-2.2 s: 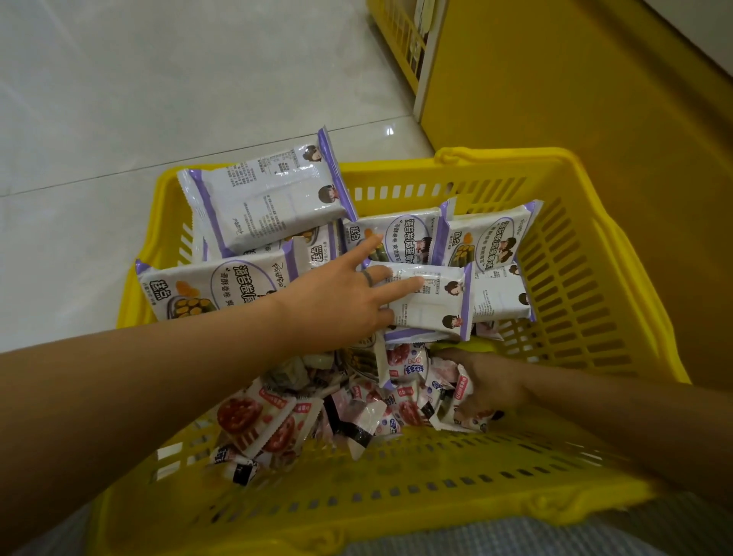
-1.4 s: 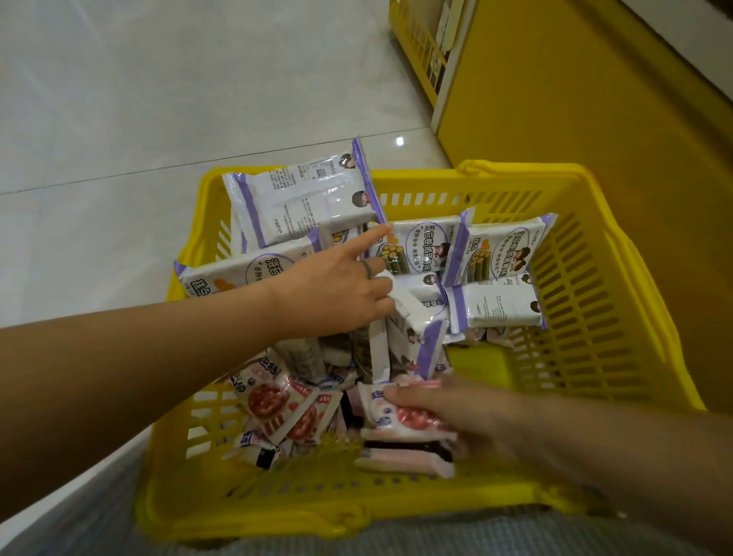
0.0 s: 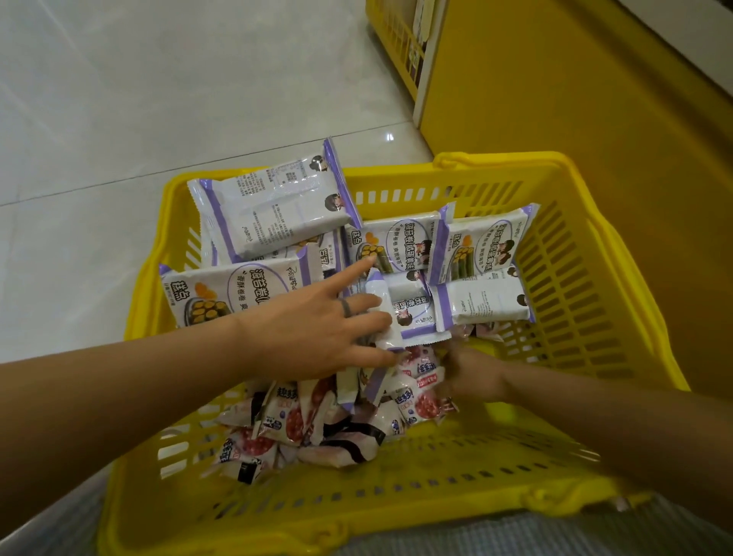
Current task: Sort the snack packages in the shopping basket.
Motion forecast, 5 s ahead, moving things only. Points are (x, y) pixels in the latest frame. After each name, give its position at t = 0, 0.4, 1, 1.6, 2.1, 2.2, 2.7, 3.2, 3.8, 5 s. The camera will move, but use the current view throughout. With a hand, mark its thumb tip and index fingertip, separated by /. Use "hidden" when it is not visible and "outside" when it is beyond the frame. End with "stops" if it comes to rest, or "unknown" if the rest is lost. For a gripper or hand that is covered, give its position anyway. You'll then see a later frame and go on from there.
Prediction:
bunch of pink snack packets: (418, 384) (413, 393) (462, 391) (331, 408) (281, 423) stops
white and purple snack pack: (384, 315) (370, 328) (373, 322) (299, 243) (276, 267) (285, 265) (291, 259) (328, 285) (322, 277) (338, 318)
white and purple snack pack: (348, 387) (348, 387) (348, 387) (336, 377) (325, 367) (333, 363) (438, 351) (482, 432) (447, 408) (447, 408)
left hand: (335, 338)/(396, 343) (320, 335)/(379, 329) (343, 295)/(386, 285) (302, 248)/(299, 212) (277, 270)/(284, 233) (280, 269)/(286, 231) (285, 269)/(293, 223) (309, 296)/(322, 254) (308, 290)/(320, 253) (340, 363)/(355, 313)
right hand: (430, 396)/(424, 354) (411, 407)/(409, 358) (466, 395)/(448, 351) (327, 411)/(328, 356) (374, 337)/(390, 315) (357, 331)/(374, 296) (471, 326)/(448, 320) (496, 421)/(467, 412) (416, 398)/(428, 395) (470, 389)/(447, 341)

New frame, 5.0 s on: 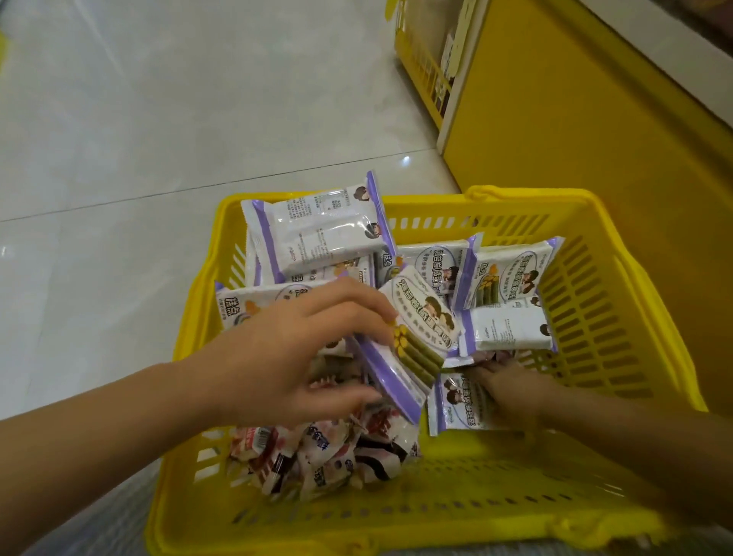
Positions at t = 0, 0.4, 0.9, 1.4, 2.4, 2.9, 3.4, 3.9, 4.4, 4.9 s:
white and purple snack pack: (407, 338) (489, 400) (546, 424) (549, 450) (527, 445) stops
white and purple snack pack: (472, 404) (472, 404) (515, 410) (546, 414) (526, 411) (514, 425) (503, 429) (503, 429) (503, 429) hidden
white and purple snack pack: (507, 273) (507, 273) (507, 273) (507, 273) (500, 284) (504, 338) (501, 397) (500, 407) (501, 405) hidden
white and purple snack pack: (507, 327) (507, 327) (507, 327) (507, 327) (507, 327) (485, 306) (489, 371) (487, 381) (500, 381) hidden
white and purple snack pack: (433, 268) (433, 268) (433, 268) (433, 268) (433, 268) (433, 268) (433, 268) (433, 268) (431, 294) (528, 396)
white and purple snack pack: hidden hidden (420, 341) (420, 341) (420, 341) (420, 341) (420, 341) (420, 341) (434, 349) (415, 337)
left hand: (382, 379)/(397, 333) (440, 386)/(466, 373) (488, 417)/(509, 387) (479, 457)/(475, 442) (488, 404)/(483, 381) (484, 410)/(481, 393) (458, 410)/(460, 389) (454, 392)/(471, 382) (429, 338)/(433, 341) (414, 342)/(398, 329)
right hand: (489, 412)/(466, 362) (508, 406)/(492, 400) (524, 396)/(515, 385) (531, 416)/(506, 396) (528, 275)/(517, 261) (504, 355)/(496, 304) (509, 405)/(484, 345) (511, 390)/(499, 378) (436, 320)/(444, 272) (530, 390)/(505, 362)

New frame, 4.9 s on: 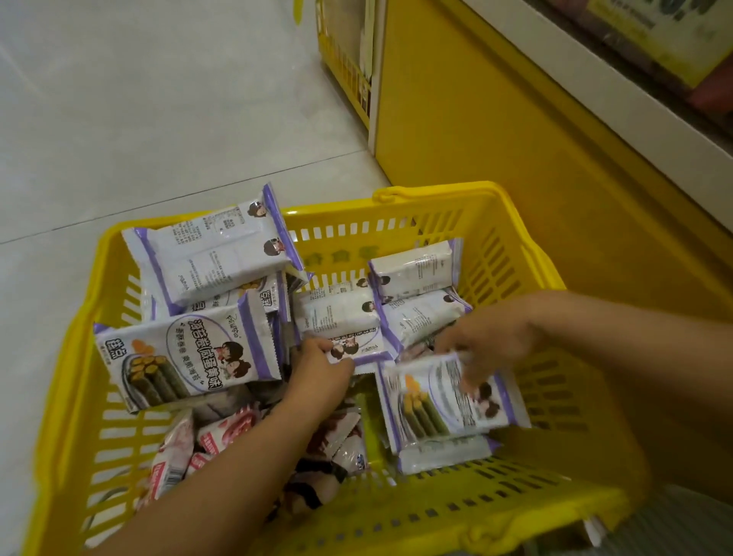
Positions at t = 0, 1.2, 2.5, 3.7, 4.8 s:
white and purple snack pack: (449, 398) (464, 430) hidden hidden hidden
white and purple snack pack: (355, 346) (418, 390) (454, 428) stops
left hand: (349, 353)/(333, 341) (380, 374)/(391, 363) (406, 348)/(394, 310) (383, 321)/(387, 312) (391, 289)/(387, 272)
right hand: (456, 390)/(436, 362) (417, 287)/(414, 287) (421, 277)/(409, 247) (439, 266)/(437, 246) (412, 300)/(399, 226)

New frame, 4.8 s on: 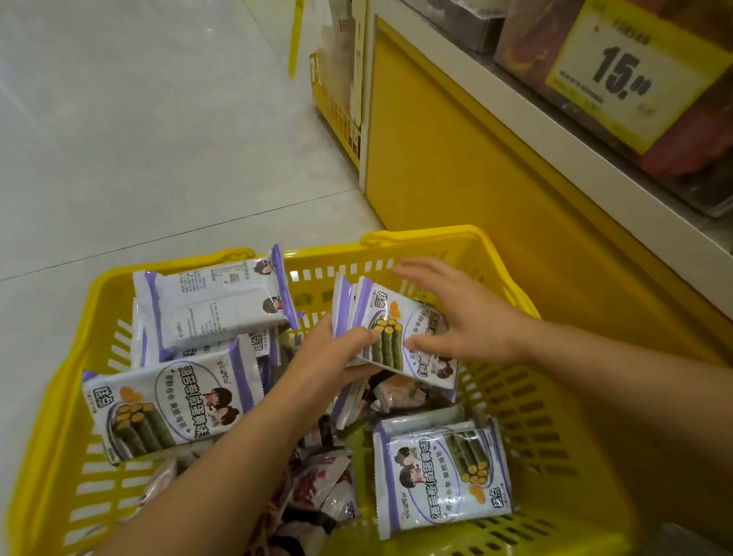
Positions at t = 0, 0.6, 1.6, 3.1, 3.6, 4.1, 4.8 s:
bunch of white and purple snack packs: (399, 335) (447, 240) (445, 233) (415, 316) (357, 342) (448, 289) (452, 256)
bunch of pink snack packets: (399, 393) (399, 393) (426, 387) (310, 489) (229, 547) (247, 547) hidden
left hand: (378, 331)/(375, 313) (394, 340)/(399, 319) (440, 402)/(438, 343) (355, 471)/(339, 409) outside/(251, 485) (335, 438)/(342, 406) (416, 391)/(416, 380)
right hand: (399, 342)/(385, 269) (436, 255)/(465, 214) (431, 245)/(466, 204) (404, 344)/(425, 272) (348, 378)/(360, 297) (436, 311)/(455, 254) (439, 269)/(469, 224)

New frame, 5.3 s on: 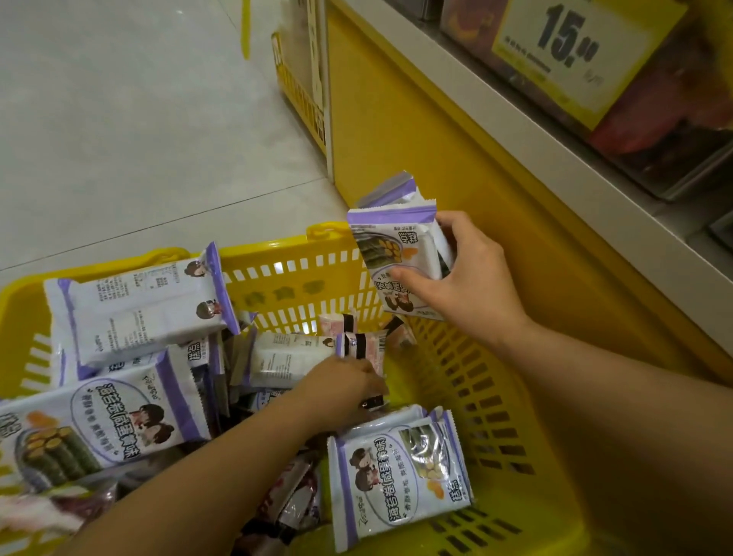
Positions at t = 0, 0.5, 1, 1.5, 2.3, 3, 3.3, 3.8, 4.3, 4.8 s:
bunch of white and purple snack packs: (401, 252) (407, 249) (404, 247) (404, 244) (390, 294) outside (285, 395) (395, 277) (384, 256) (378, 273)
bunch of pink snack packets: (357, 347) (362, 347) (397, 359) (403, 357) (345, 366) outside outside hidden hidden hidden
pink snack packet: (397, 332) (397, 332) (397, 332) (397, 332) (397, 332) (397, 332) (397, 332) (374, 353) (386, 366) (369, 339)
left hand: (378, 407)/(391, 385) (380, 381)/(373, 368) (410, 370)/(410, 337) (411, 369)/(407, 326) (340, 385)/(348, 323) outside/(142, 504) (184, 532)/(195, 449) (350, 357)/(362, 341) (384, 368)/(374, 352) (361, 314)/(353, 322)
right hand: (387, 268)/(419, 217) (388, 265)/(420, 218) (386, 267)/(420, 219) (386, 266)/(419, 216) (380, 300)/(407, 236) (242, 448)/(249, 329) (324, 363)/(333, 273) (388, 292)/(406, 242) (380, 282)/(402, 234) (378, 291)/(397, 238)

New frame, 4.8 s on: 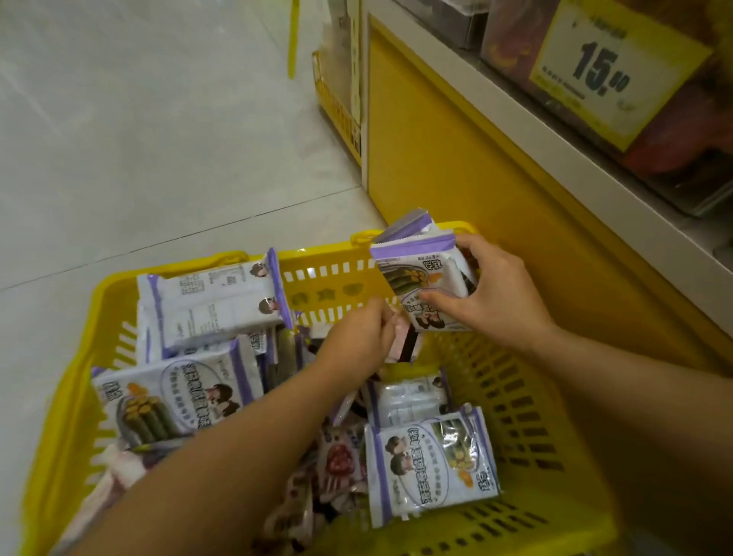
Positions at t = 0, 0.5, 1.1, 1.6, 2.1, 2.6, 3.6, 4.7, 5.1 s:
bunch of white and purple snack packs: (424, 275) (420, 295) (421, 287) (404, 320) (390, 392) (414, 394) stops
pink snack packet: (401, 340) (325, 468) (344, 509) stops
white and purple snack pack: (350, 343) (350, 343) (350, 343) (350, 343) (350, 343) (350, 343) (390, 366) (423, 366) (423, 366)
white and purple snack pack: (215, 302) (215, 302) (215, 302) (215, 302) (215, 302) (215, 302) (215, 302) (215, 302) (321, 289)
left hand: (397, 315)/(390, 322) (311, 428)/(320, 427) (404, 379)/(404, 360) (408, 408)/(406, 420) (370, 399)/(376, 411) (376, 401)/(386, 372) (341, 408)/(358, 348) (403, 366)/(408, 340) (368, 380)/(377, 348)
right hand: (417, 293)/(435, 244) (417, 315)/(427, 265) (418, 305)/(433, 257) (413, 340)/(408, 291) (402, 415)/(387, 357) (420, 357)/(397, 336) (425, 381)/(403, 353) (364, 313)/(370, 286) (344, 305)/(354, 286)

